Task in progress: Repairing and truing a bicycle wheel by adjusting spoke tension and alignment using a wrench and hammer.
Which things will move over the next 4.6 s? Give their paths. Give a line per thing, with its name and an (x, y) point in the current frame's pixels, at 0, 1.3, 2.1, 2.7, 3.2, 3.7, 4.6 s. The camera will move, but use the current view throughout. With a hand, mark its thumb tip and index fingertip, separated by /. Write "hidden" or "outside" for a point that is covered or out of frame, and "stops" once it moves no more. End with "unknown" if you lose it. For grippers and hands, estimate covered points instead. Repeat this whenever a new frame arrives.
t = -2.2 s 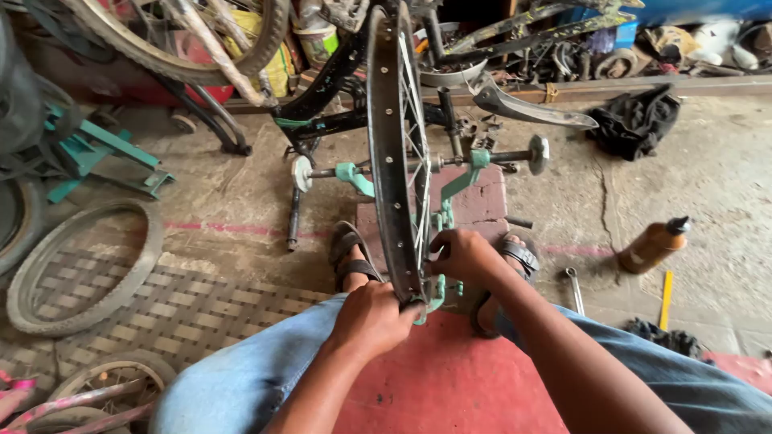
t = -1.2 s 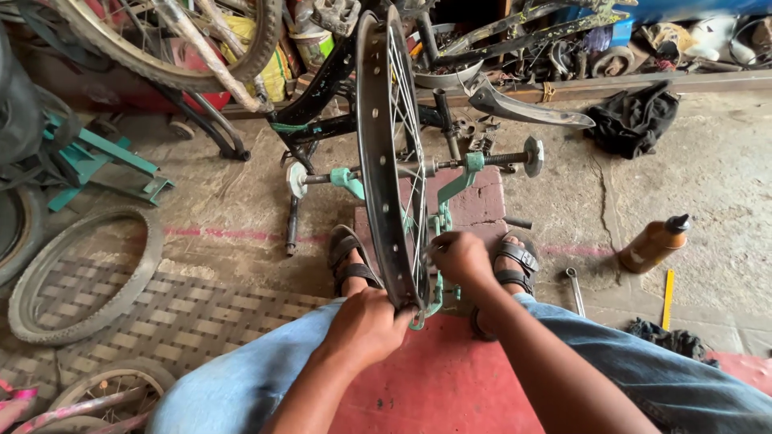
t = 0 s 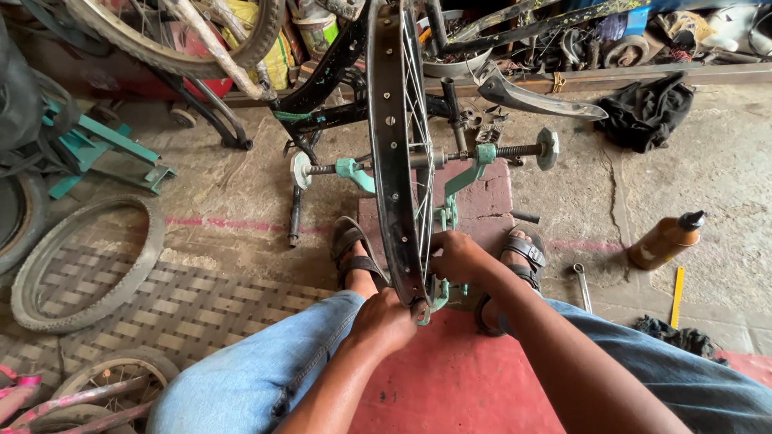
black spoked bicycle rim: (401, 154) (397, 152) (395, 150) (390, 146) (381, 148) stops
small metal spoke wrench: hidden (433, 251) hidden hidden (403, 267) (397, 267) (399, 279)
left hand: (424, 305)/(416, 308) (422, 302)/(415, 308) (420, 304)/(413, 308) (400, 293)/(396, 294) (391, 293)/(387, 288) (387, 297)/(388, 282) (392, 289)/(391, 284)
right hand: (430, 265)/(424, 258) (435, 254)/(433, 240) (423, 265)/(430, 250) (417, 263)/(412, 256) (410, 265)/(404, 251) (401, 259)/(405, 259) (395, 261)/(392, 262)

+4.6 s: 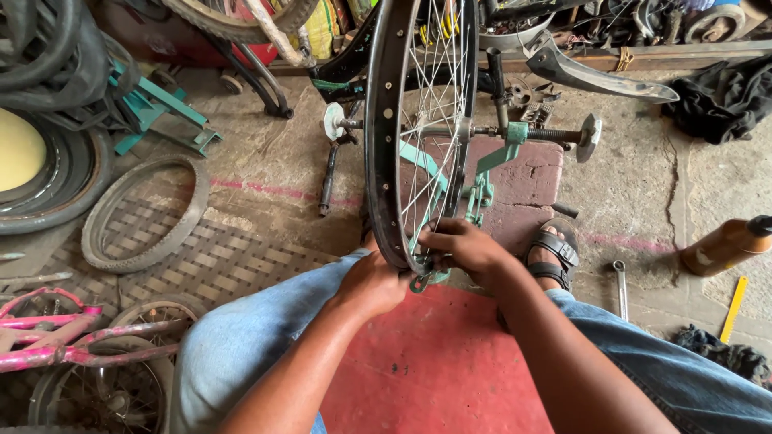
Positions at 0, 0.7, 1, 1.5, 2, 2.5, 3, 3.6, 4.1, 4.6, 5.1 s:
small metal spoke wrench: (426, 256) (428, 249) (430, 246) (435, 239) (441, 233) (431, 244) (424, 243) (439, 231) (450, 222) (433, 253) (451, 227)
left hand: (417, 265)/(417, 260) (415, 268)/(411, 268) (417, 267)/(411, 268) (415, 270)/(409, 273) (411, 266)/(404, 267) (414, 270)/(407, 275) (417, 268)/(411, 271) (418, 269)/(409, 274) (419, 265)/(411, 272) (421, 267)/(409, 275) (420, 268)/(407, 277)
right hand: (423, 237)/(420, 238) (429, 239)/(441, 238) (434, 239)/(425, 234) (424, 242)/(441, 240) (446, 230)/(449, 221) (435, 244)/(433, 230) (430, 244)/(431, 235) (424, 245)/(437, 240) (452, 221)/(450, 210) (435, 238)/(433, 232) (426, 244)/(435, 231)

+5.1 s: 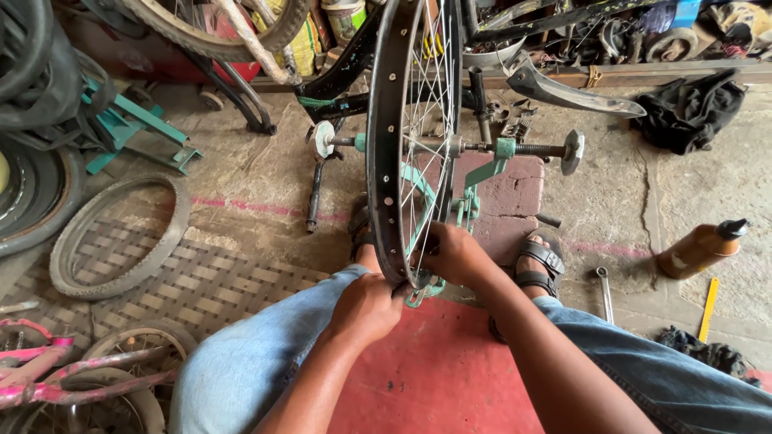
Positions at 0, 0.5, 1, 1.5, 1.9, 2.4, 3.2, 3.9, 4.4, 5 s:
small metal spoke wrench: (440, 243) (457, 217) (433, 256) (433, 255) (430, 260) (425, 270) hidden hidden (440, 255) hidden
left hand: (411, 285)/(398, 294) (409, 287)/(402, 292) (409, 283)/(402, 285) (409, 286)/(408, 291) (411, 297)/(406, 290) (416, 290)/(409, 292) (417, 284)/(412, 285) (414, 290)/(404, 292) stops
right hand: (416, 260)/(423, 246) (456, 220)/(463, 209) (434, 251)/(435, 245) (432, 255)/(434, 245) (432, 265)/(430, 250) (421, 259)/(420, 256) (429, 251)/(442, 246) (440, 259)/(440, 250) (443, 253)/(439, 245) (430, 260)/(442, 250)

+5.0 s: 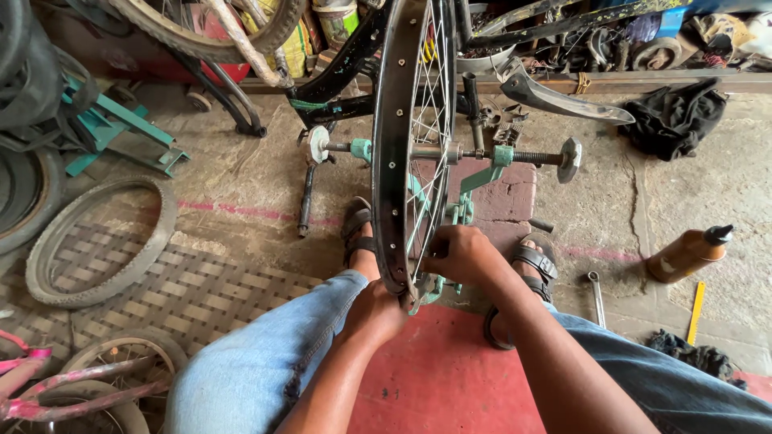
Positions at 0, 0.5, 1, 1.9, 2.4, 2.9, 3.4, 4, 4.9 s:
right hand: (424, 262)/(437, 252) (425, 264)/(422, 255) (427, 265)/(417, 257) (415, 260)/(416, 251) (433, 251)/(432, 242) (429, 263)/(426, 251) (430, 273)/(426, 262) (416, 266)/(434, 259) (417, 259)/(438, 251)

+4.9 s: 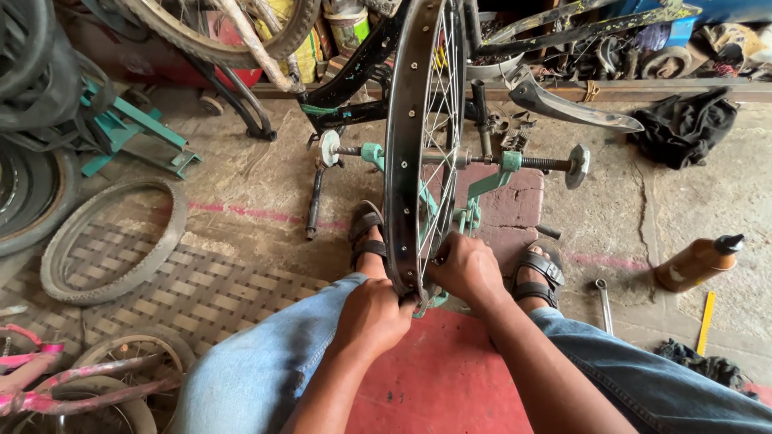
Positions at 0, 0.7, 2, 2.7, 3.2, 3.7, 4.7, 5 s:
black spoked bicycle rim: (425, 152) (421, 148) (427, 150) (431, 152) (439, 145) stops
small metal spoke wrench: hidden (447, 252) hidden hidden (507, 188) (506, 229) (516, 253) (517, 254)
left hand: (418, 296)/(405, 303) (418, 301)/(405, 302) (417, 296)/(408, 303) (424, 282)/(406, 298) (417, 227)/(409, 236) (395, 289)/(396, 284) (407, 282)/(407, 284) (407, 288)/(403, 286)
right hand: (424, 264)/(445, 257) (452, 247)/(451, 243) (437, 269)/(427, 259) (464, 206)/(463, 196) (506, 190)/(511, 175) (506, 230)/(504, 216) (498, 253)/(502, 235) (497, 253)/(499, 241)

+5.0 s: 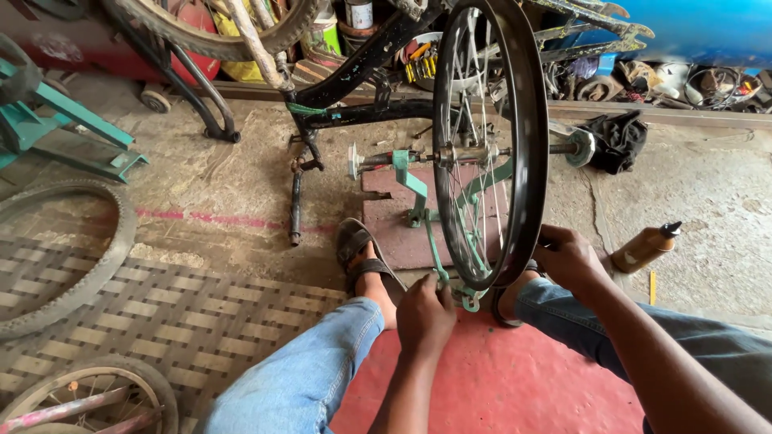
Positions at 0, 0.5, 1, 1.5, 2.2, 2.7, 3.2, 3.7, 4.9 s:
black spoked bicycle rim: (490, 148) (490, 148) (490, 148) (484, 152) (471, 159) stops
left hand: (446, 284)/(440, 283) (464, 290)/(461, 282) (472, 292)/(465, 290) (472, 295)/(463, 304) (470, 237)/(456, 251) (477, 263)/(464, 255) (489, 237)/(468, 207) (485, 275)/(477, 262) (535, 163)/(481, 103)
right hand: (527, 246)/(524, 235) (527, 247)/(523, 240) (528, 250)/(523, 239) (524, 234)/(522, 229) (513, 108)/(505, 79) (518, 111)/(509, 88) (519, 112)/(509, 93) (522, 111)/(512, 92) (581, 173)/(587, 159)

